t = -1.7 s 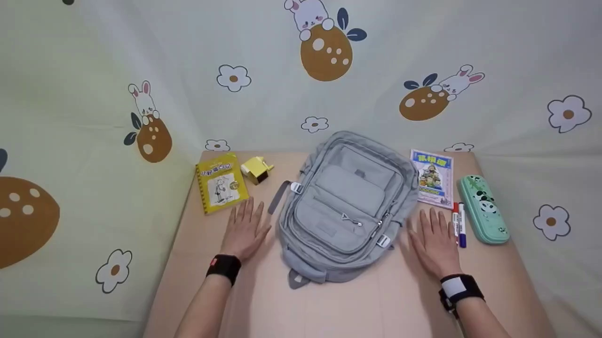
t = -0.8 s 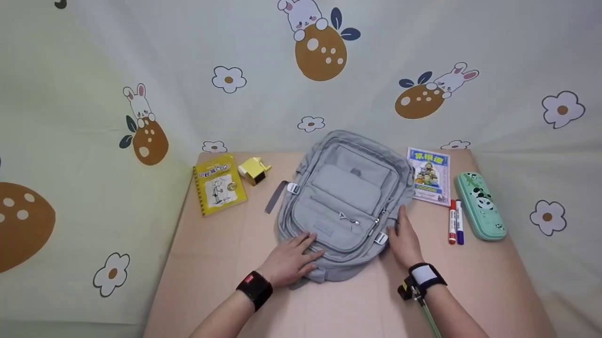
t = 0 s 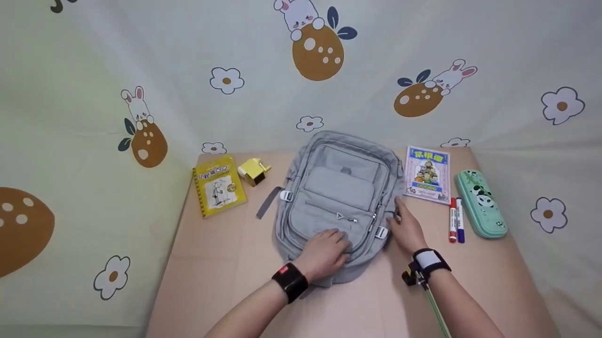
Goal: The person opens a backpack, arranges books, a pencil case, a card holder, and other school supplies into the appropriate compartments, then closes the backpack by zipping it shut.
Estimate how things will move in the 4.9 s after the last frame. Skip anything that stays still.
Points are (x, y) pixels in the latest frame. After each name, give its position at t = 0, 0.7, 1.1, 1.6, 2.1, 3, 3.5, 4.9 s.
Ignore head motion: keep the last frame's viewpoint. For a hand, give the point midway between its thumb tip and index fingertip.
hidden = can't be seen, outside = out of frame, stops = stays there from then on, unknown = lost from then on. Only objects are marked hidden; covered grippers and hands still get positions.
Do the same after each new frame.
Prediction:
left hand: (345, 254) (371, 238) (364, 237) (363, 237) (363, 237) (364, 238) (365, 240) (353, 256)
right hand: (390, 209) (390, 208) (390, 221) (386, 224) (386, 224) (387, 233) (381, 241) (384, 250)

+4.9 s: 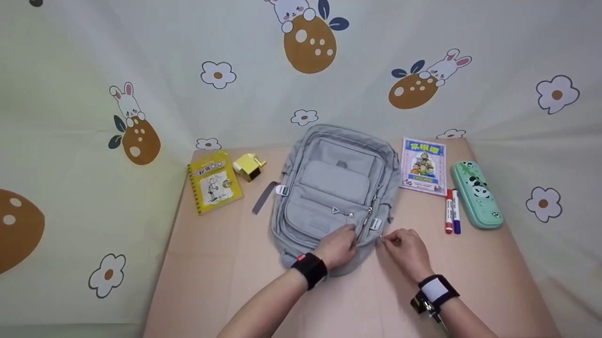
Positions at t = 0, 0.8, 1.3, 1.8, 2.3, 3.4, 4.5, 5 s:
left hand: (349, 250) (349, 250) (339, 262) (337, 259) (337, 259) (320, 263) (313, 264) (288, 247)
right hand: (380, 243) (369, 253) (370, 249) (370, 257) (357, 265) (352, 267) (332, 270) (333, 270)

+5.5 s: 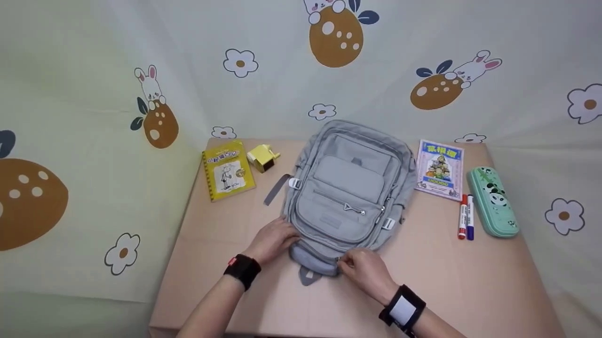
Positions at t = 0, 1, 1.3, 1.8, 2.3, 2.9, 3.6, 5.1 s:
left hand: (297, 240) (299, 242) (309, 250) (317, 251) (309, 243) (308, 241) (309, 247) (300, 231)
right hand: (335, 267) (323, 260) (338, 260) (358, 258) (354, 264) (330, 261) (320, 258) (303, 251)

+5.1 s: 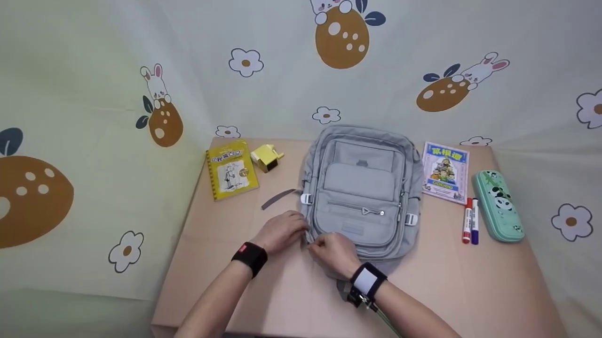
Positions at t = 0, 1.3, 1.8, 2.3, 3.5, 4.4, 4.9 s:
left hand: (303, 232) (300, 246) (295, 230) (295, 226) (295, 205) (299, 193) (312, 228)
right hand: (306, 252) (319, 258) (319, 259) (319, 258) (310, 245) (311, 249) (319, 256)

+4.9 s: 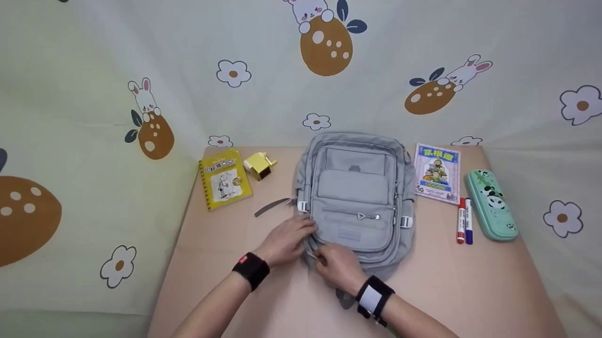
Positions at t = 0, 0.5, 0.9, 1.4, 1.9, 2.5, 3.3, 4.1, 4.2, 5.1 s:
gray backpack: (355, 206) (355, 207) (354, 207) (354, 208) (354, 210) (345, 214) stops
left hand: (306, 234) (317, 257) (321, 238) (318, 220) (322, 221) (318, 222) (319, 221) (322, 219) (322, 220) (321, 224)
right hand: (314, 263) (336, 267) (337, 250) (366, 231) (379, 222) (374, 216) (420, 199) (412, 199) (412, 200) (412, 191)

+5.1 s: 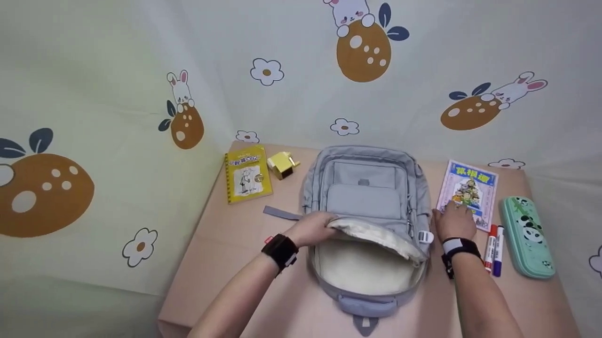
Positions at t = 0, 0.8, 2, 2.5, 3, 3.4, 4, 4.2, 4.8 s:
pink illustrated book: (468, 194) (455, 201) (456, 200) (462, 190) (461, 200) (417, 207) (372, 287) (374, 281) (376, 241)
left hand: (336, 233) (334, 234) (336, 235) (337, 233) (336, 230) (336, 222) (334, 218) stops
right hand: (438, 211) (437, 229) (464, 222) (482, 211) (485, 221) (448, 220) (401, 276) (402, 277) (401, 245)

